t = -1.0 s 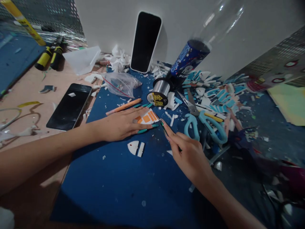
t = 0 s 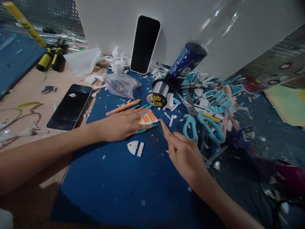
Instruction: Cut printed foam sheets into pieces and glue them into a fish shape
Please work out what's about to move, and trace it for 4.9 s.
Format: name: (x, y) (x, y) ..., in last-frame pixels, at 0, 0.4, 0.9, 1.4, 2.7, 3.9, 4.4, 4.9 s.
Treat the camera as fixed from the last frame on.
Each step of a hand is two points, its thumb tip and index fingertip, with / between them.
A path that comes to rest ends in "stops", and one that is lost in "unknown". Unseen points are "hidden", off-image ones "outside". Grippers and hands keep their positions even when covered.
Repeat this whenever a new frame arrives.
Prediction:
right hand: (170, 139)/(162, 121) (171, 140)/(162, 122) (171, 140)/(162, 123) (172, 139)/(163, 121) (174, 144)/(163, 125) (177, 139)/(168, 124) (174, 137)/(163, 121) (171, 137)/(162, 123)

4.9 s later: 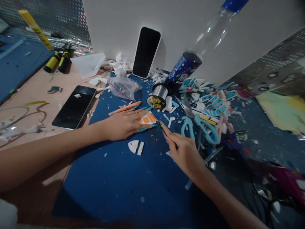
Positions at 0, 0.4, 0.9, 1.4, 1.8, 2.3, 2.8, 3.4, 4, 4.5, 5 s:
green craft knife: (163, 128) (161, 126) (160, 126) (160, 127) (169, 136) (163, 125) (162, 126) (160, 125) (173, 128) (163, 127) (161, 128)
right hand: (169, 137)/(161, 124) (168, 137)/(160, 122) (169, 139)/(160, 123) (170, 141)/(161, 124) (183, 158)/(168, 137) (170, 137)/(162, 121) (169, 137)/(162, 123) (167, 136)/(160, 122) (180, 138)/(171, 122) (169, 137)/(162, 122) (169, 139)/(160, 124)

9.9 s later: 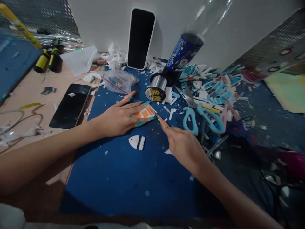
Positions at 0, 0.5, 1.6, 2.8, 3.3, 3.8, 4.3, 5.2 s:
green craft knife: (159, 118) (160, 121) (161, 118) (159, 115) (159, 114) (170, 124) (173, 120) (180, 120)
small white foam strip with orange stripe: hidden hidden (151, 109) (151, 109) (151, 109) (160, 116) (161, 114) hidden
left hand: (138, 124)/(149, 119) (138, 124)/(149, 119) (137, 124)/(152, 124) (138, 126)/(151, 123) (138, 125)/(151, 123) (138, 125)/(151, 123) (139, 117)/(143, 110) (156, 113)/(145, 119)
right hand: (170, 133)/(159, 116) (172, 135)/(160, 119) (170, 129)/(160, 115) (168, 130)/(158, 113) (175, 133)/(159, 113) (184, 137)/(170, 122) (178, 129)/(169, 117) (180, 130)/(183, 110)

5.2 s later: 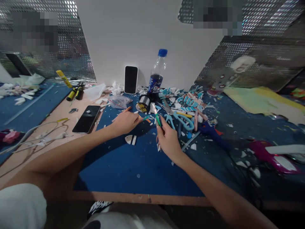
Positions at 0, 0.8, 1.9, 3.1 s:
green craft knife: (158, 120) (159, 127) hidden hidden
left hand: (142, 117)/(136, 123) (151, 117)/(151, 115) (149, 118)/(143, 125) (145, 121)/(140, 127)
right hand: (157, 126)/(160, 115) (162, 122)/(162, 120) (155, 125)/(155, 128) (153, 124)/(155, 128)

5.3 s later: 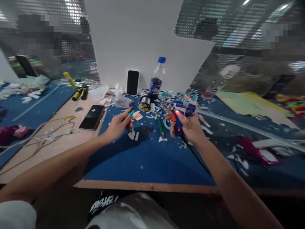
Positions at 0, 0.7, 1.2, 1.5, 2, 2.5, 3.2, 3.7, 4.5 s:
small white foam strip with orange stripe: hidden (135, 133) (138, 134) (138, 134) (132, 129) (126, 124) stops
blue hot glue gun: hidden (153, 121) (150, 124) (149, 126) (152, 123) (154, 123) (152, 127) stops
left hand: (133, 114)/(133, 123) (128, 131)/(133, 125) (131, 137)/(138, 127) (133, 139)/(141, 129) (128, 136)/(136, 127) (126, 128)/(126, 120) (129, 130)/(127, 122) stops

